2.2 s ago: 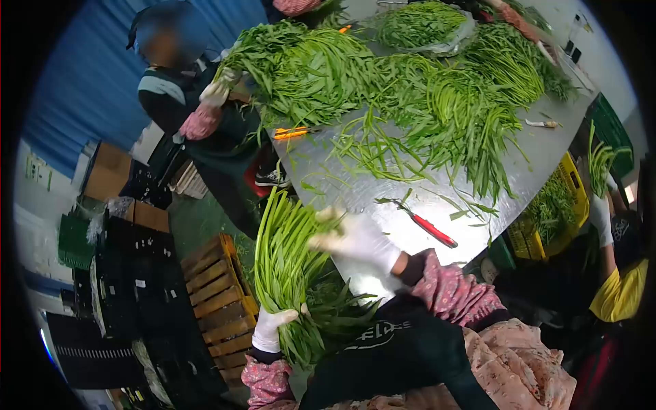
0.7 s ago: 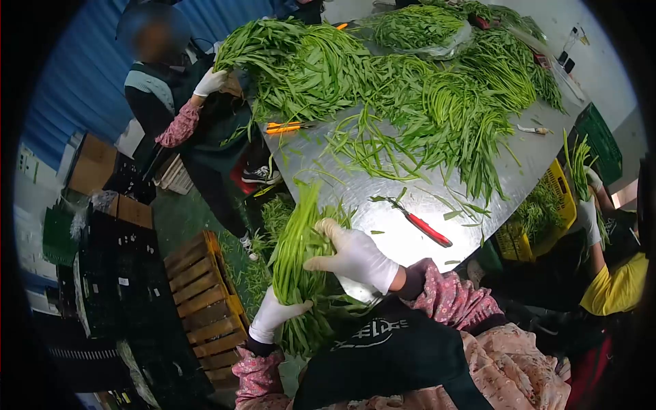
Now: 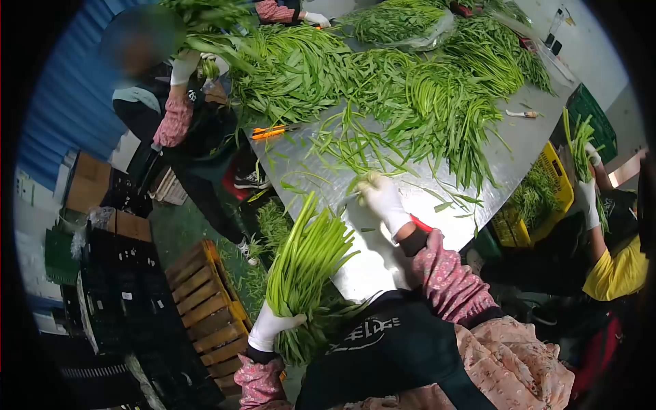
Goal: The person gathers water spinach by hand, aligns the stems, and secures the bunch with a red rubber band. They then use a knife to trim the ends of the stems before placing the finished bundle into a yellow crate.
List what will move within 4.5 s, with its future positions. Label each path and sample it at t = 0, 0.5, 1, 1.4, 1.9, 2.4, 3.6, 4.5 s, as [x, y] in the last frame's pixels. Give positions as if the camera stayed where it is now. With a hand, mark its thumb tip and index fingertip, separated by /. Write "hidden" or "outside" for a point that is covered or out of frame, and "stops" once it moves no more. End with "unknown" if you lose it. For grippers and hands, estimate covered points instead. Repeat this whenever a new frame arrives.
bunch of water spinach: [302, 279] [314, 282] [274, 265] [283, 263] [300, 265] [264, 263] [275, 263] [293, 258]
left hand: [301, 317]/[299, 288] [314, 322]/[313, 300] [277, 297]/[286, 279] [288, 298]/[296, 281] [304, 308]/[300, 275] [265, 295]/[279, 280] [272, 292]/[286, 276] [281, 281]/[299, 258]
right hand: [354, 186]/[355, 185] [328, 248]/[324, 233] [352, 211]/[351, 212] [332, 210]/[327, 212] [318, 236]/[325, 228] [328, 233]/[326, 239] [366, 167]/[363, 173] [349, 184]/[352, 187]

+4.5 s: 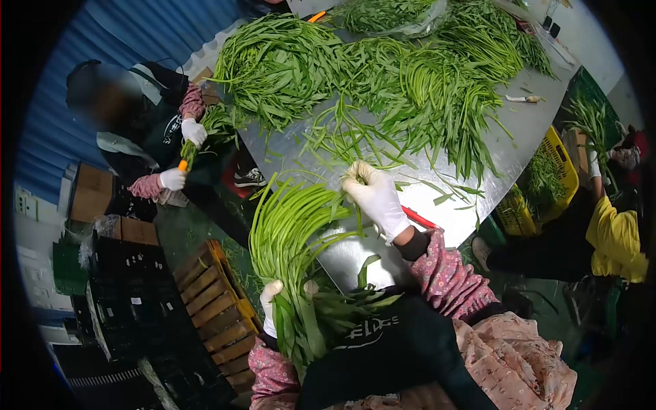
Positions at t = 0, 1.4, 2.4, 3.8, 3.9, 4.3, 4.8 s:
bunch of water spinach: [287, 261] [274, 262] [332, 250] [353, 284] [359, 285] [350, 282] [352, 284]
left hand: [275, 285]/[293, 261] [261, 298]/[277, 269] [323, 260]/[313, 241] [366, 335]/[363, 314] [367, 335]/[364, 314] [361, 330]/[359, 316] [363, 335]/[355, 315]
right hand: [340, 183]/[344, 186] [353, 176]/[352, 182] [350, 239]/[334, 232] [370, 255]/[359, 243] [382, 206]/[378, 198] [382, 263]/[381, 255] [377, 235]/[363, 230]

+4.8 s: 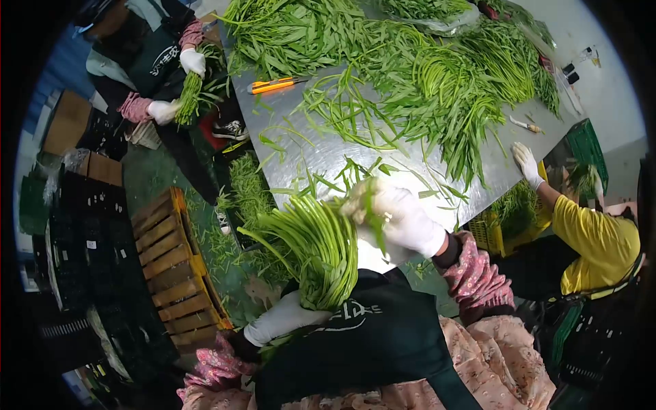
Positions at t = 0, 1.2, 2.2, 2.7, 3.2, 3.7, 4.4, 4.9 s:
bunch of water spinach: [324, 260] [327, 263] [326, 264] [320, 267] [331, 264] [320, 274] [330, 263] [331, 262]
left hand: [329, 318]/[320, 295] [331, 317]/[327, 298] [332, 318]/[331, 297] [335, 320]/[333, 301] [333, 318]/[340, 302] stops
right hand: [366, 214]/[353, 205] [355, 254]/[348, 245] [340, 224]/[333, 200] [331, 293]/[322, 253] [339, 140]/[342, 126] [313, 257]/[302, 250] [313, 165]/[314, 153] [328, 190]/[331, 180]

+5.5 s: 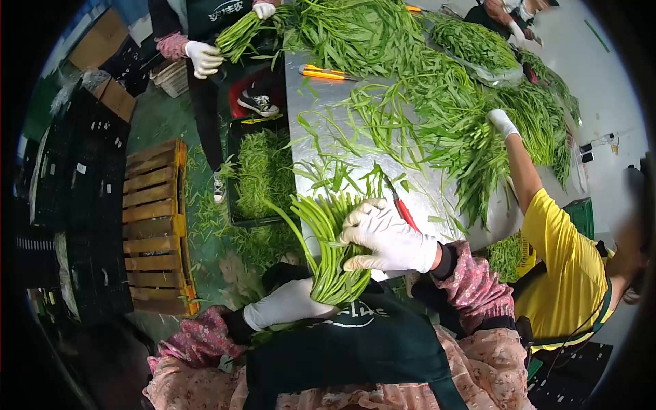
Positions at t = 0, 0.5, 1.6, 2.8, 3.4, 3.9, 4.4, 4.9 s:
bunch of water spinach: [336, 261] [346, 258] [343, 251] [325, 250] [319, 251] [323, 254] [335, 257] [329, 254]
left hand: [334, 315]/[342, 294] [338, 311]/[338, 289] [336, 306]/[335, 283] [332, 298]/[325, 282] [330, 298]/[323, 282] [332, 301]/[323, 283] [335, 302]/[328, 281] [335, 301]/[328, 280]
right hand: [349, 271]/[345, 243] [369, 186]/[374, 182] [366, 160]/[369, 152] [357, 254]/[360, 249] [341, 260]/[347, 225] [341, 262]/[343, 238] [384, 187]/[376, 195] [343, 277]/[353, 255]

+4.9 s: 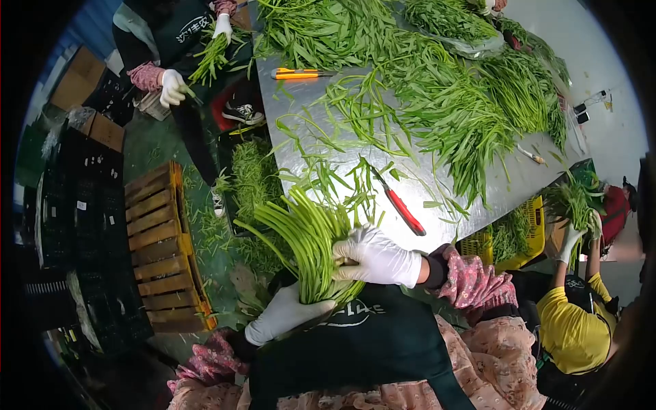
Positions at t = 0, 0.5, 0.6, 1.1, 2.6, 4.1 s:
left hand: [331, 304]/[324, 283] [336, 307]/[327, 285] [335, 306]/[324, 284] [334, 303]/[325, 285] [314, 296]/[321, 287] [321, 305]/[324, 293]
right hand: [335, 280]/[344, 256] [320, 265]/[326, 241] [322, 273]/[331, 246] [330, 252]/[334, 252] [286, 133]/[285, 104] [324, 121]/[326, 126]

